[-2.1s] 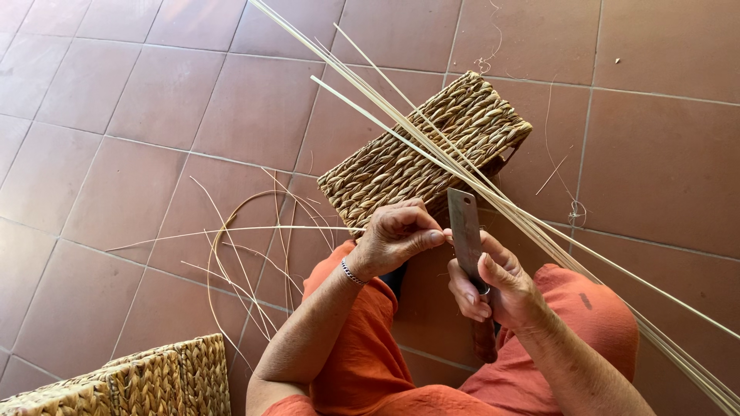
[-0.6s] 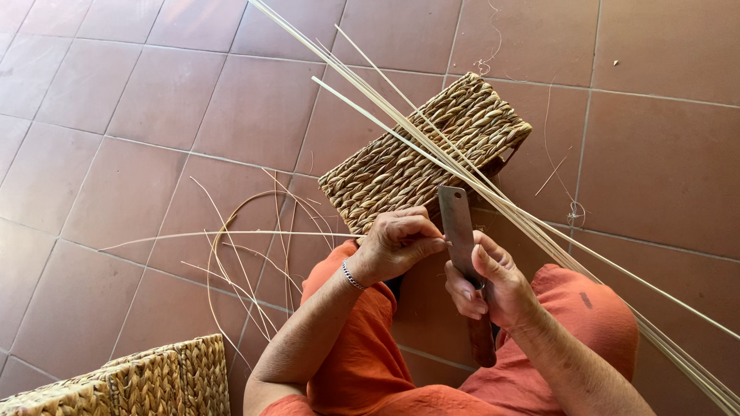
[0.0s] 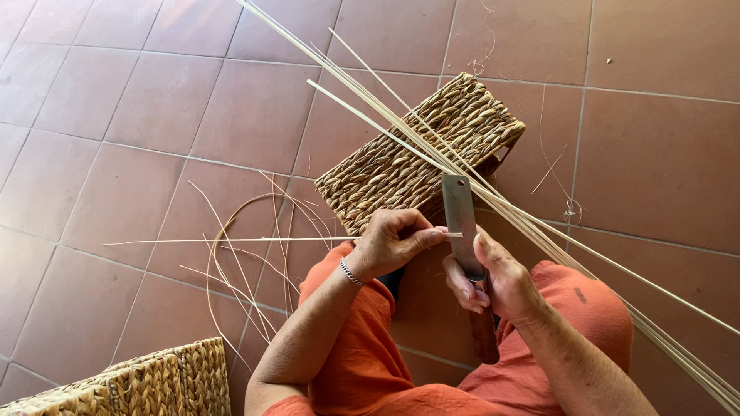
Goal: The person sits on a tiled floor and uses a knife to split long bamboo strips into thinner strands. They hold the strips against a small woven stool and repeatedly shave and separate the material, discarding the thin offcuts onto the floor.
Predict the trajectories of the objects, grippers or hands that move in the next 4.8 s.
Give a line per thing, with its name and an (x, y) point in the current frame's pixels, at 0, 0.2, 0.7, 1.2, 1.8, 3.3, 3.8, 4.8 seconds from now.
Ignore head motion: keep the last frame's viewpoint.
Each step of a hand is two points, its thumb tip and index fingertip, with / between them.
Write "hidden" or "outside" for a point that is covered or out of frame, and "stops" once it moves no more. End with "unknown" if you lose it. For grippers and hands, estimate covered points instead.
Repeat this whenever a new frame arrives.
knife with wooden handle: (468, 259) (466, 261) (491, 250) (493, 253) (478, 260) (497, 258) (485, 262) (517, 250)
long bamboo strip: (283, 239) (284, 246) (304, 245) (306, 259) (317, 265) (352, 249) (389, 244) (485, 220)
left hand: (439, 236)/(432, 234) (442, 234)/(436, 233) (439, 225)/(429, 228) (440, 230)/(432, 234) (456, 232)/(442, 219) (453, 233)/(452, 234) (457, 231)/(452, 237) (443, 225)/(442, 228)
right hand: (485, 233)/(439, 226) (480, 237)/(443, 236) (514, 224)/(459, 210) (514, 225)/(454, 222) (495, 233)/(452, 236) (521, 229)/(474, 226) (503, 232)/(457, 232) (536, 222)/(478, 217)

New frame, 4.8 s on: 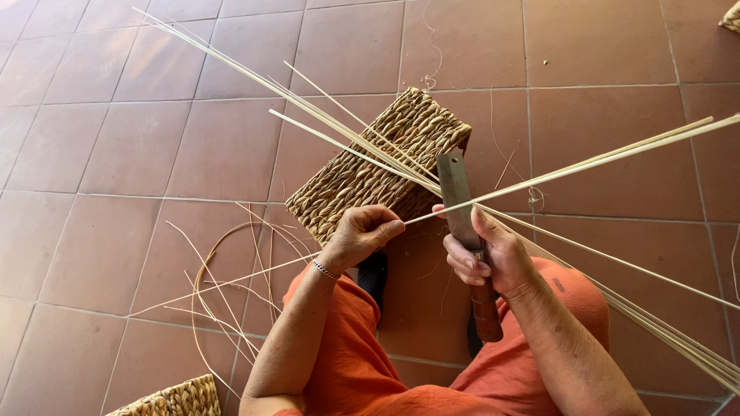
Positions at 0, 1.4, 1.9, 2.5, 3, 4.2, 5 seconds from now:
knife with wooden handle: (467, 237) (475, 233) (441, 252) (435, 252) (444, 248) (467, 235) (459, 238)
long bamboo strip: (437, 214) (448, 207) (456, 216) (455, 212) (463, 211) (474, 201) (480, 194)
right hand: (478, 208)/(430, 212) (488, 203)/(438, 202) (456, 222)/(422, 233) (447, 224)/(408, 224) (460, 218)/(416, 219) (481, 210)/(435, 208) (474, 209)/(427, 207)

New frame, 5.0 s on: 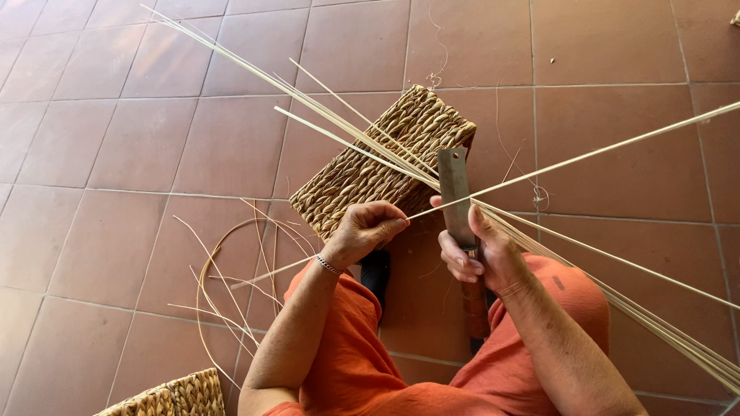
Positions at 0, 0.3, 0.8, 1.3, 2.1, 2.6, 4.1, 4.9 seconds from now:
knife with wooden handle: (462, 236) (443, 246) (455, 236) (474, 226) (474, 223) (468, 230) (451, 251) (442, 253)
long bamboo strip: (483, 192) (484, 192) (484, 189) (457, 128) (464, 122) (491, 123) (488, 190) (496, 200)
left hand: (403, 223)/(407, 222) (405, 226)/(408, 225) (403, 221)/(406, 221) (379, 199)/(379, 192) (376, 204)/(379, 200) (379, 206)/(381, 204) (408, 225)/(406, 226) (414, 219)/(407, 226)
right hand: (478, 207)/(431, 205) (456, 215)/(413, 218) (471, 204)/(426, 205) (501, 196)/(456, 188) (500, 194)/(454, 188) (491, 193)/(444, 190) (453, 215)/(413, 223) (443, 217)/(417, 226)

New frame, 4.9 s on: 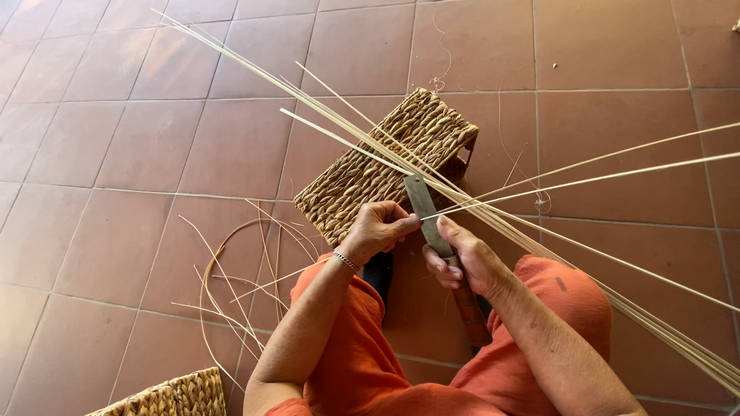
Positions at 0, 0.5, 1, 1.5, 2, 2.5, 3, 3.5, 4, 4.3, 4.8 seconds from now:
knife with wooden handle: (444, 252) (440, 247) (463, 234) (468, 224) (428, 250) (439, 237) (422, 243) (423, 252) (403, 301) (417, 286) (414, 268)
long bamboo strip: (497, 200) (501, 193) (506, 177) (509, 172) (524, 179) (524, 167) (536, 159) (520, 147) (498, 84) (473, 129) (459, 158)
thin bamboo offcut strand: hidden hidden hidden hidden hidden hidden hidden (531, 126) (472, 81) (466, 72) (466, 72)
left hand: (416, 219)/(410, 226) (407, 220)/(407, 224) (397, 216)/(396, 221) (389, 213)/(390, 215) (400, 216)/(399, 222) (389, 218)/(391, 219) (398, 198)/(389, 174) (428, 190)/(429, 195) (418, 139)/(423, 142) (334, 196)/(335, 202) (302, 225)/(305, 223)
right hand: (445, 217)/(419, 226) (450, 213)/(416, 220) (472, 198)/(430, 203) (479, 190)/(440, 192) (436, 211)/(416, 228) (448, 202)/(411, 210) (422, 208)/(410, 223) (410, 215)/(393, 221) (373, 275)/(370, 275) (393, 276)/(385, 271) (392, 264)/(391, 262)

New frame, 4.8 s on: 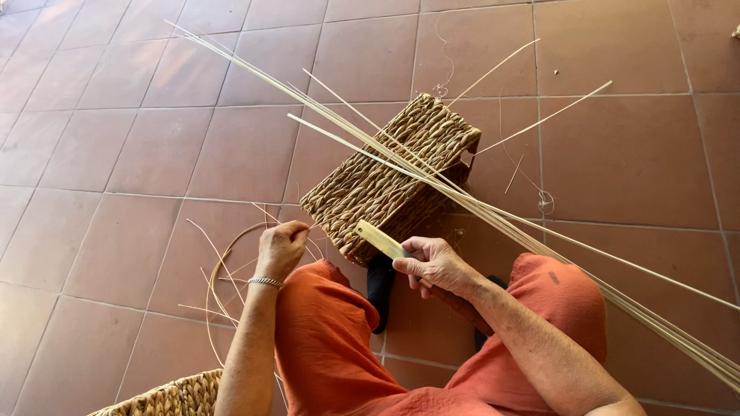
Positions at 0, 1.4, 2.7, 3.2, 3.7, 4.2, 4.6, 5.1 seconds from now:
knife with wooden handle: (419, 266) (409, 266) (433, 235) (458, 217) (442, 223) (458, 217) (497, 206) (503, 205)
long bamboo strip: (462, 158) (399, 210) (485, 173) (491, 169) (482, 171) (484, 172) (471, 182) (474, 185)
left hand: (308, 224)/(311, 223) (223, 308)/(230, 301) (397, 231)/(399, 223) (372, 236)/(375, 229) (385, 226)/(382, 218) (369, 228)/(370, 223) (350, 234)/(351, 230) (356, 237)/(360, 228)
right hand: (396, 262)/(396, 261) (396, 239)/(380, 232) (425, 218)/(421, 214) (453, 198)/(451, 195) (435, 204)/(435, 200) (452, 196)/(450, 190) (492, 183)/(491, 176) (499, 182)/(498, 178)

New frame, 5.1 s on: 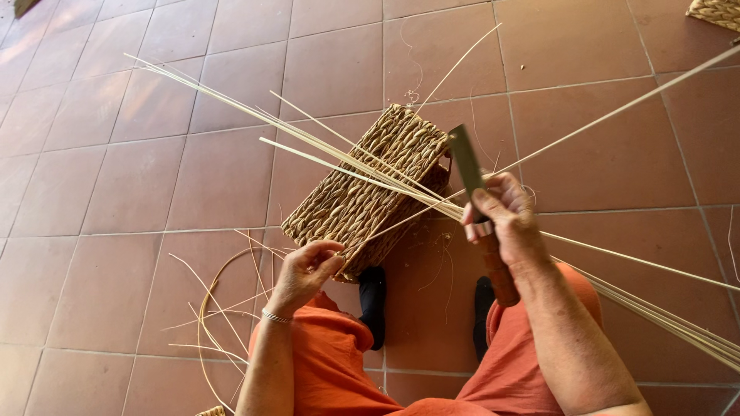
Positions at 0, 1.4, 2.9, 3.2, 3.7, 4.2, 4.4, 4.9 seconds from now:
knife with wooden handle: (481, 215) (435, 237) (488, 208) (428, 249) (407, 256) (425, 230) (474, 196) (420, 259)
long bamboo strip: (451, 196) (453, 189) (421, 213) (407, 197) (405, 200) (416, 192) (418, 189) (409, 206)
left hand: (340, 261)/(343, 251) (358, 254)/(359, 251) (341, 261)/(343, 253) (357, 247)/(358, 240) (370, 242)/(369, 234) (369, 242)/(370, 237) (361, 244)/(362, 239) (367, 243)/(369, 236)
right hand: (474, 193)/(473, 189) (429, 214)/(426, 210) (482, 184)/(479, 181) (420, 233)/(410, 205) (386, 252)/(387, 212) (410, 218)/(405, 194) (465, 181)/(471, 157) (404, 239)/(391, 214)

